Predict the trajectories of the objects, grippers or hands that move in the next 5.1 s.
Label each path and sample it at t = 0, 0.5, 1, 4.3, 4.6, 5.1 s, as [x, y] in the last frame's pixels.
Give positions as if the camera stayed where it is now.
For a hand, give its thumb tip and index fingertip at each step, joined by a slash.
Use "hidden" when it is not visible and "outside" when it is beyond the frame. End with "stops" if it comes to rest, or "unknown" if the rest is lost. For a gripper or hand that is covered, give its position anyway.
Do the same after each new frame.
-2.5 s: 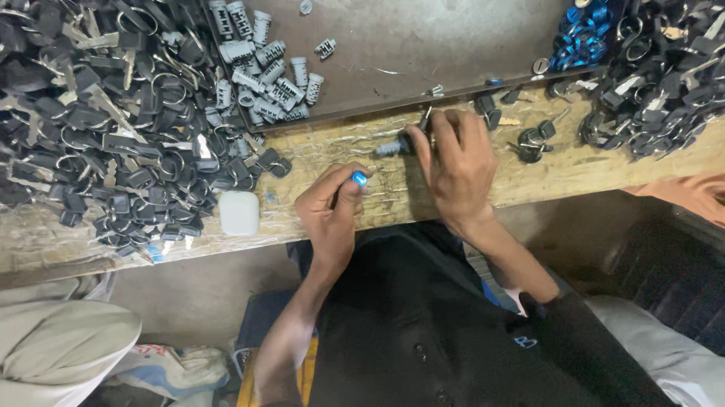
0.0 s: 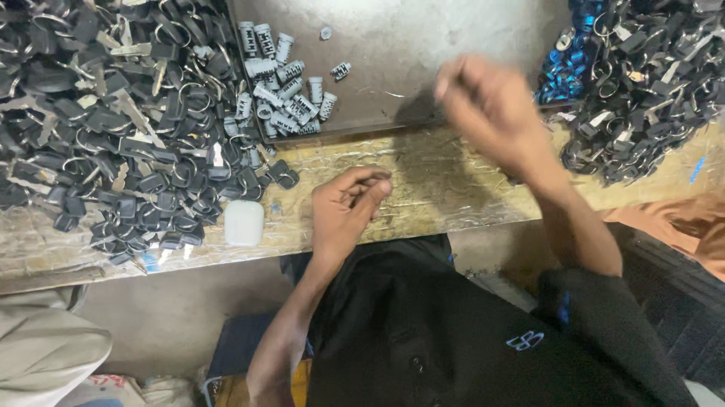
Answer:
tiny metal lock part: hidden hidden hidden hidden [427, 207] [413, 218]
left hand: [384, 186]/[387, 181] [369, 180]/[375, 178] [355, 174]/[361, 172] [367, 167]/[372, 163] [396, 190]/[407, 189] [398, 214]/[411, 210]
right hand: [441, 95]/[439, 92] [434, 26]/[435, 23] unknown

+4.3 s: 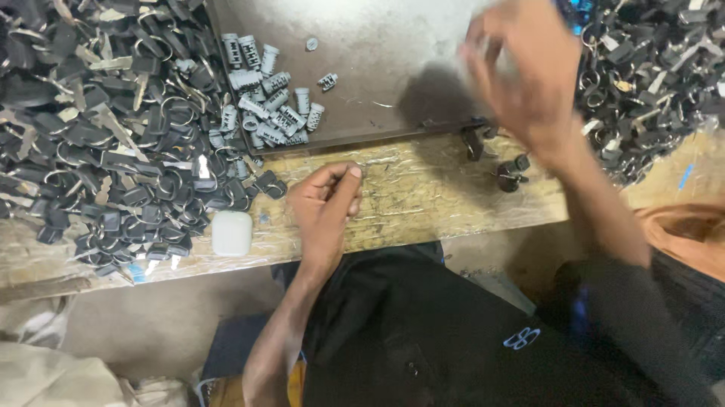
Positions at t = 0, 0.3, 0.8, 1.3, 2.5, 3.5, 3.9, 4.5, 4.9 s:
grey slotted lock cylinder: [315, 115] [315, 115] [315, 115] [315, 115] [315, 115] [319, 108] [398, 93] [408, 227] [407, 235]
tiny metal lock part: hidden [416, 215] [403, 226] [398, 226] [390, 223] [361, 202] [349, 194] hidden hidden
left hand: [357, 173]/[363, 170] [386, 197]/[397, 196] [388, 221]/[401, 217] [386, 220]/[398, 222] [386, 225]/[396, 223] [350, 188]/[355, 183] [339, 192]/[351, 196] [384, 221]/[389, 228] [392, 223]/[389, 225]
right hand: [443, 90]/[455, 85] [398, 196]/[411, 195] [405, 222]/[415, 225] [398, 225]/[407, 228] [393, 232]/[397, 220] [325, 117]/[328, 88] [405, 100]/[399, 79] [402, 229]/[414, 206] [402, 230]/[416, 217]

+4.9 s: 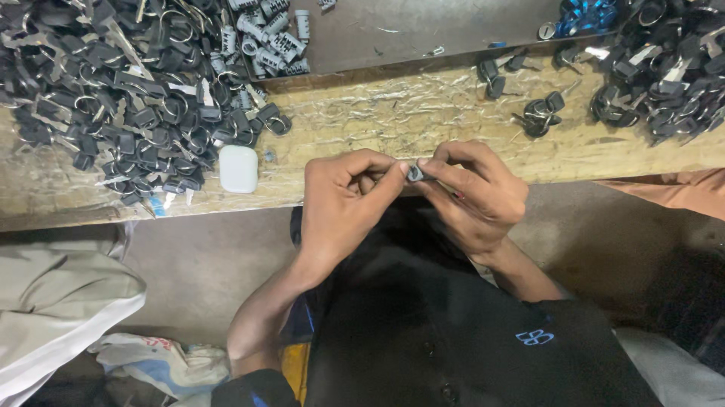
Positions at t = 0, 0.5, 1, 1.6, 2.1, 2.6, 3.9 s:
grey slotted lock cylinder: [415, 173] [410, 182] [357, 143] [364, 137] [399, 163] [403, 171] hidden
blue lock cap: [546, 31] [546, 31] [524, 22] [500, 13] [472, 11] [454, 117] [384, 170]
black-headed keys on a ring: [491, 78] [491, 78] [491, 78] [491, 78] [491, 78] [491, 78] [481, 110]
left hand: [403, 167]/[401, 171] [416, 183]/[403, 171] [361, 148]/[355, 142] [365, 142]/[359, 134] [394, 166]/[393, 158] [402, 176]/[399, 167] [386, 174]/[390, 168]
right hand: [415, 178]/[428, 159] [410, 196]/[420, 174] [565, 51]/[568, 39] [528, 25]/[517, 1] [517, 35]/[503, 15] [459, 117]/[466, 112] [483, 129]/[493, 101]

